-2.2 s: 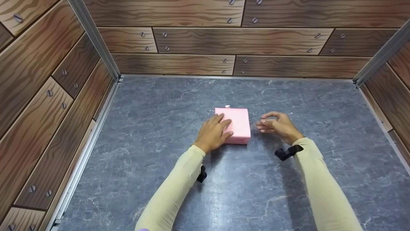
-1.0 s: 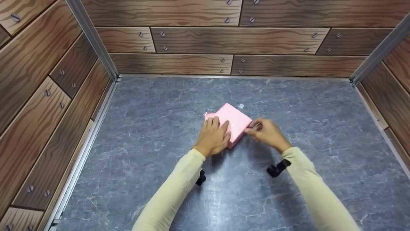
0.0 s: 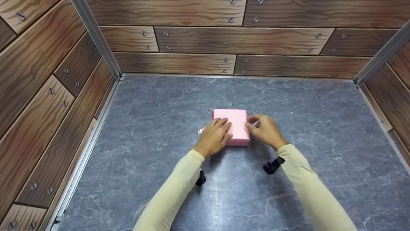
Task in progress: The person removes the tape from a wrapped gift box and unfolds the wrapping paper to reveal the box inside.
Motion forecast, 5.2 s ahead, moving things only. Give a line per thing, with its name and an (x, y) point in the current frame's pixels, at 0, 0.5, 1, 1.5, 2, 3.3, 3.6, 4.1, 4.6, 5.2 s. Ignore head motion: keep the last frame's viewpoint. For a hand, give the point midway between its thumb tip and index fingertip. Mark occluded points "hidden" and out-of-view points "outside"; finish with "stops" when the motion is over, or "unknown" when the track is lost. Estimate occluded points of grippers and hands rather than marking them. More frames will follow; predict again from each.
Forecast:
small piece of clear tape: hidden hidden hidden hidden hidden hidden (243, 121) (251, 121) (255, 121) (262, 123)
right hand: (250, 127) (244, 125) (247, 125) (247, 124) (246, 125) (246, 124) (248, 123) (258, 121) (264, 121) (270, 123)

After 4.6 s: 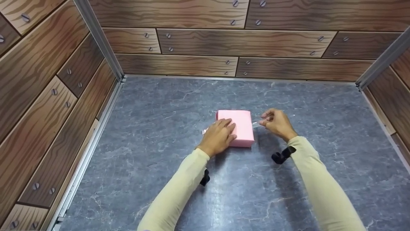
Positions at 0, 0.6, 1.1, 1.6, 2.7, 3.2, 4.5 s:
small piece of clear tape: (256, 123) (264, 126) (267, 127) (271, 129) hidden hidden hidden
right hand: (265, 124) (271, 125) (275, 128) (278, 131) (258, 139) (262, 140) (261, 148)

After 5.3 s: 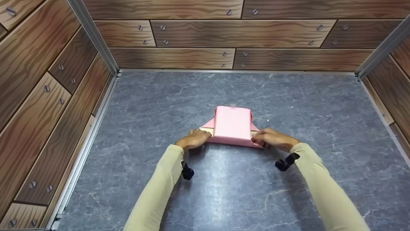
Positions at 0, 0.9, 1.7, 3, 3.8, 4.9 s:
right hand: (258, 143) (254, 141) (258, 148) (254, 141) (255, 140) (256, 130)

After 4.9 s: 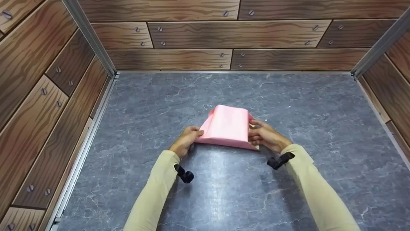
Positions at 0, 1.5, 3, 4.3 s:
pink wrapping paper with cream underside: (229, 127) (227, 160) (227, 160) (228, 151)
left hand: (210, 135) (219, 166) (227, 131) (221, 107)
right hand: (254, 130) (255, 162) (248, 130) (254, 108)

